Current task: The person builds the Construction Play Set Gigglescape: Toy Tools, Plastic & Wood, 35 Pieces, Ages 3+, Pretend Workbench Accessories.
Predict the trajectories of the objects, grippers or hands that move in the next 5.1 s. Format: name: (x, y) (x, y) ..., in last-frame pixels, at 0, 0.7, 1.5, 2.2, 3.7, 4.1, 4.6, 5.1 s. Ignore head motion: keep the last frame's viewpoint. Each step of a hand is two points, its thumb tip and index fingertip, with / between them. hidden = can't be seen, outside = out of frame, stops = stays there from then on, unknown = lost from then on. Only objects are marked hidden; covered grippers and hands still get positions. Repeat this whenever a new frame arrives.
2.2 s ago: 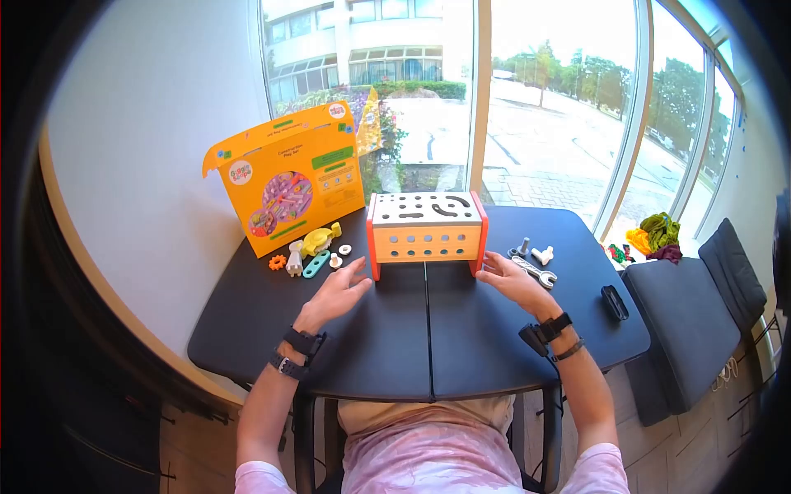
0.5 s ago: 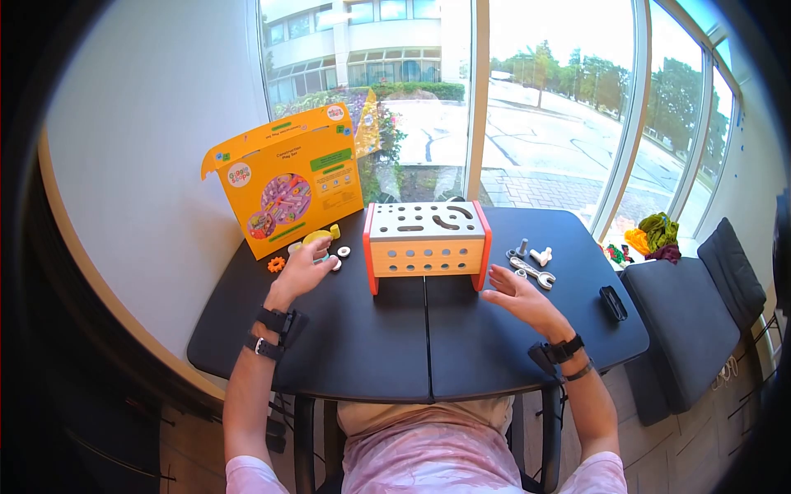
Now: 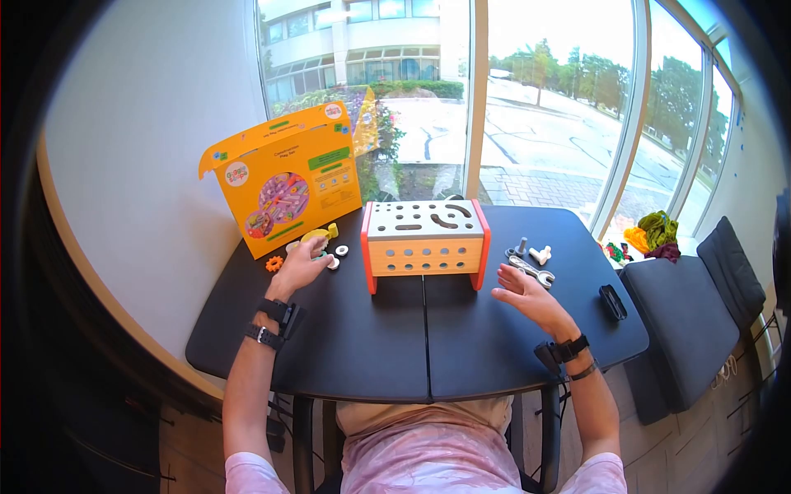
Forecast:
wooden toy toolbox with red sides: (425, 242) (431, 241) (433, 256) stops
silver toy wrench: (533, 270) (533, 270) (533, 270) (532, 269) (528, 324) (509, 338) (505, 342) (476, 330)
white toy nut: (341, 249) (341, 249) (341, 249) (341, 249) (341, 249) (345, 251) (354, 251) (359, 273)
left hand: (331, 259)/(323, 237) (374, 283)/(375, 265) (378, 246)/(371, 230) (312, 241)/(313, 232) (309, 268)/(308, 262) (350, 257)/(346, 250) (352, 253)/(353, 252) (353, 273)/(358, 269)
right hand: (494, 292)/(502, 266) (487, 282)/(494, 247) (493, 238)/(495, 226) (542, 279)/(537, 268) (543, 325)/(544, 316) (524, 348)/(529, 338) (517, 353)/(519, 343) (497, 338)/(499, 323)

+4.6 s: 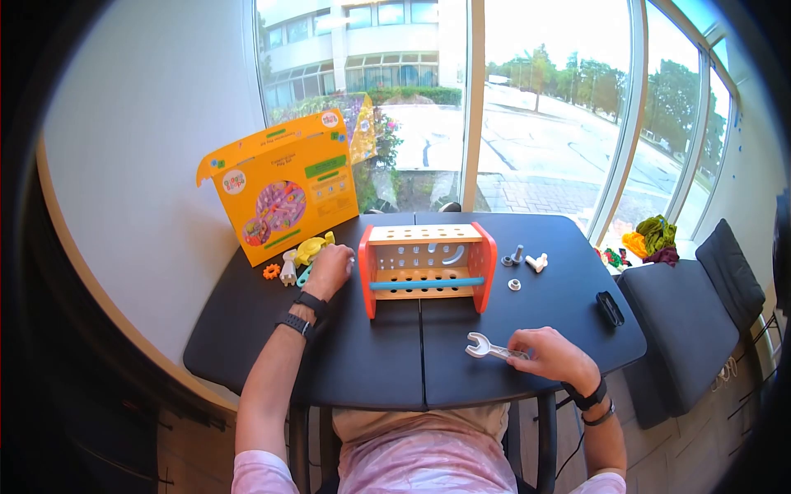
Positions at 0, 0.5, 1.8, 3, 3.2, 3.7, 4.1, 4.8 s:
wooden toy toolbox with red sides: (426, 264) (426, 264) (426, 264) (441, 264) (449, 262) stops
silver toy wrench: (496, 351) (467, 336) (409, 339) (394, 287) (399, 288) (402, 286) stops
white toy nut: (350, 259) (352, 282) (396, 315) hidden hidden hidden hidden hidden
white toy bolt: (328, 272) (328, 272) (328, 272) (328, 272) (328, 272) (328, 272) (338, 271) (377, 269)
left hand: (348, 261)/(349, 260) (347, 281)/(352, 277) (389, 315)/(397, 311) (385, 303)/(383, 269) (394, 299)/(390, 265) (334, 274)/(329, 251) (337, 272)/(331, 267) (383, 280)/(380, 264)
right hand: (511, 361)/(513, 351) (490, 345)/(491, 331) (430, 373)/(419, 347) (401, 296)/(395, 292) (405, 296)/(399, 293) (406, 294)/(400, 291) stops

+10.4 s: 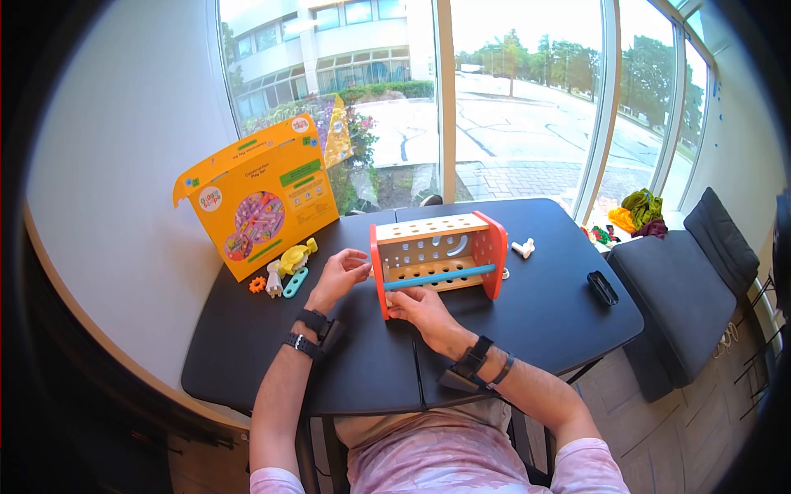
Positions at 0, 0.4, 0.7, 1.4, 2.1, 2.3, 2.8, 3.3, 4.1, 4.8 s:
silver toy wrench: (388, 289) (389, 290) (387, 289) (388, 290) (389, 290) (392, 294) (413, 317) (486, 304) (388, 287) (386, 286)
left hand: (370, 269)/(367, 259) (371, 271)/(368, 259) (370, 272)/(367, 261) (373, 270)/(371, 260) (372, 271)/(371, 261) (372, 272)/(372, 262) (373, 276)/(374, 266) (362, 256)/(362, 250) (373, 269)/(372, 274) (372, 270)/(372, 268)
right hand: (390, 294)/(382, 295) (391, 295)/(383, 297) (390, 295)/(383, 297) (391, 295)/(384, 297) (393, 297)/(384, 295) (396, 300)/(387, 296) (431, 322)/(416, 318) (514, 320)/(497, 310) (386, 296)/(377, 295) (386, 291)/(378, 292)

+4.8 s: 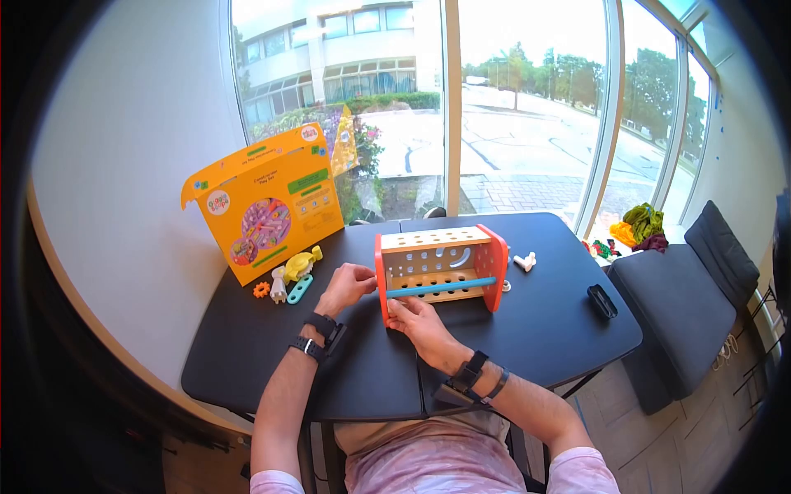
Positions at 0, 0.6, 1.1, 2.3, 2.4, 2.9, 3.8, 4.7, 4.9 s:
wooden toy toolbox with red sides: (440, 268) (440, 268) (440, 270) (406, 276) stops
silver toy wrench: (391, 295) (432, 329) (544, 297) (450, 327) (440, 324) (393, 308) (401, 317) (396, 302) (405, 300)
gray toy nut: hidden hidden hidden (492, 264) (492, 264) (492, 264) (492, 264) (489, 238) (489, 258)
left hand: (377, 279)/(377, 278) (365, 259)/(363, 253) (384, 247)/(380, 255) (462, 347)/(467, 327) (452, 339)/(465, 332) (392, 322)/(393, 331) (392, 327)/(395, 336) (386, 318)/(394, 315) (391, 317)/(397, 303)
right hand: (390, 300)/(383, 301) (458, 340)/(442, 334) (554, 316)/(555, 308) (494, 346)/(481, 351) (468, 364)/(456, 361) (511, 249)/(503, 240) (511, 258)/(505, 258) (489, 247)/(491, 234) (491, 262)/(488, 252)

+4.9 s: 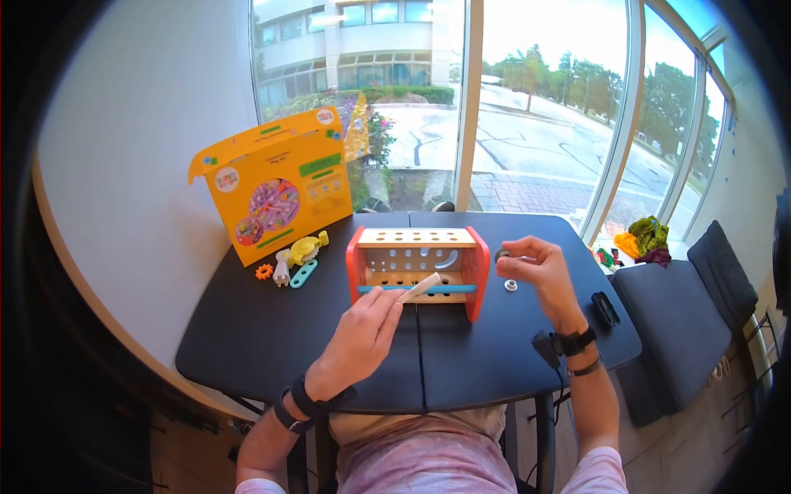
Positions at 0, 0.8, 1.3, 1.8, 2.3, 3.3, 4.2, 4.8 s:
silver toy wrench: (415, 291) (419, 299) (420, 302) (435, 325) (436, 309) (435, 281) (432, 268) (432, 266)
gray toy nut: (502, 256) (456, 289) (444, 295) (452, 301) (443, 276) (438, 259) hidden hidden
gray toy bolt: (516, 260) (516, 260) (516, 260) (516, 260) (510, 244) (503, 226) (434, 223) (434, 227)
left hand: (399, 308)/(407, 294) (402, 317)/(417, 288) (405, 318)/(418, 291) (431, 342)/(445, 329) (432, 309)/(452, 308) (430, 285)/(446, 283) (429, 267)/(441, 269) (429, 265)/(438, 263)
right hand: (503, 260)/(500, 249) (465, 281)/(458, 279) (460, 292)/(450, 284) (462, 288)/(464, 293) (505, 238)/(492, 258) (493, 230)/(490, 223) (434, 215)/(434, 212) (434, 220)/(436, 219)

